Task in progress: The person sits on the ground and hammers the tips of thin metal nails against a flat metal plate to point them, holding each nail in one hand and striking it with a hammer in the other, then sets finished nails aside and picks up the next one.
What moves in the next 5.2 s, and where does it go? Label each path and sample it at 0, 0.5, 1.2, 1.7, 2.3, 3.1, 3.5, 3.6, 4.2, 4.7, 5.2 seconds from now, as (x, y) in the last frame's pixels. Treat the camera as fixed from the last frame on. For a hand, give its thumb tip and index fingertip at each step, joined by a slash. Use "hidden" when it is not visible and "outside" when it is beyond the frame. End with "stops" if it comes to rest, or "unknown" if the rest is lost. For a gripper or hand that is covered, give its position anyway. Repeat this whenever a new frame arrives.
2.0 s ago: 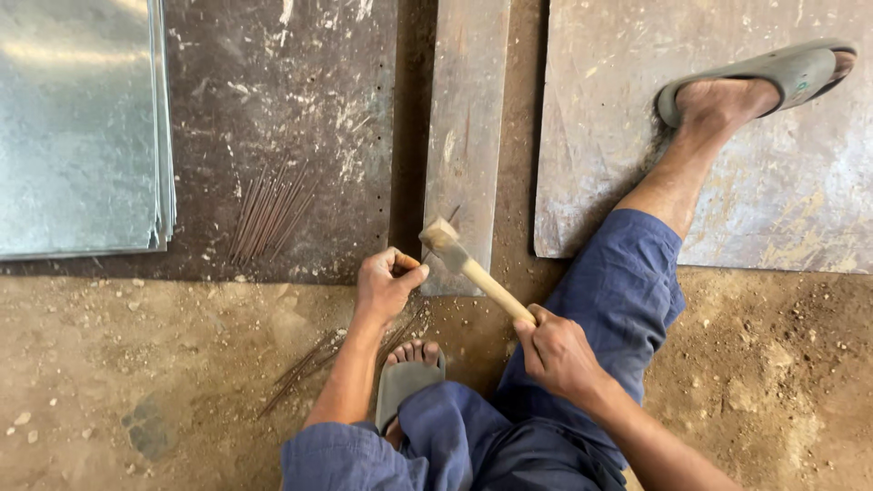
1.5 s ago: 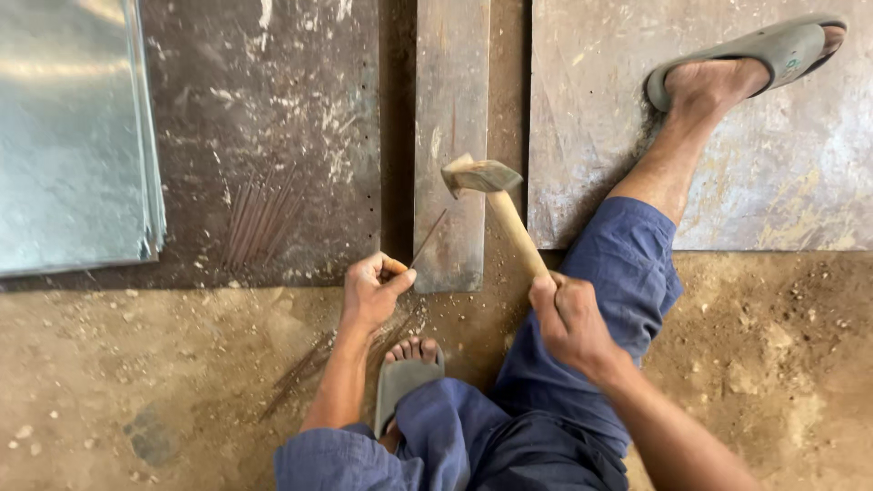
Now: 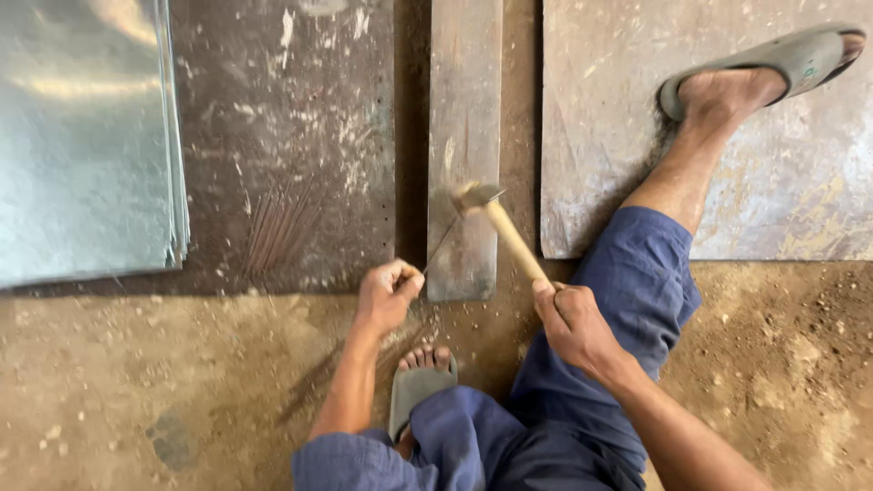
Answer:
wooden-handled hammer: (507, 235) (501, 247) (514, 255) (513, 255) (508, 251) (514, 246) (520, 257) (515, 273) (516, 294) (502, 244) (501, 291)
left hand: (419, 280)/(419, 283) (417, 277)/(416, 280) (322, 338)/(313, 325) (318, 373)/(312, 373) (427, 236)/(427, 228) (431, 267)/(425, 270) (429, 269)/(424, 273) (428, 268)/(424, 274) (428, 268)/(425, 269) (426, 265)/(425, 269) (423, 265)/(421, 262)
right hand: (538, 283)/(554, 325) (538, 291)/(554, 318) (532, 300)/(538, 329) (530, 300)/(537, 330) (525, 299)/(533, 327) (540, 303)/(543, 324) (543, 304)/(536, 317) (536, 310)/(537, 323) (536, 316)/(536, 328) (531, 300)/(542, 327) (529, 320)/(532, 326)

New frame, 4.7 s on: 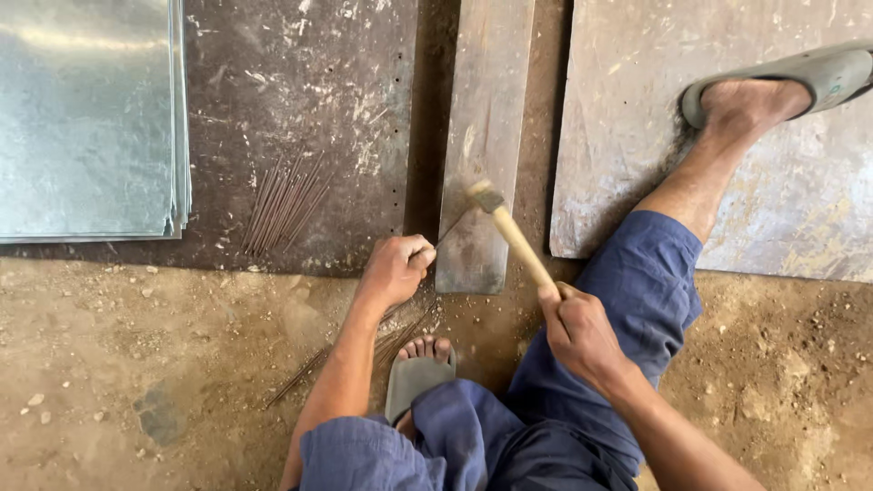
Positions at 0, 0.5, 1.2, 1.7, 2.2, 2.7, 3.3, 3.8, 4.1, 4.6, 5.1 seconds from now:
wooden-handled hammer: (514, 239) (509, 285) (514, 246) (533, 238) (553, 274) (525, 240) (514, 254) (516, 281) (505, 289) (509, 254) (521, 247)
right hand: (540, 298)/(548, 325) (537, 317)/(538, 323) (548, 290)/(556, 312) (561, 297)/(563, 326) (562, 308)/(561, 329) (545, 294)/(560, 328) (545, 308)/(566, 339) (542, 318)/(550, 334) (533, 323)/(547, 341) (542, 308)/(555, 332) (550, 295)/(566, 326)

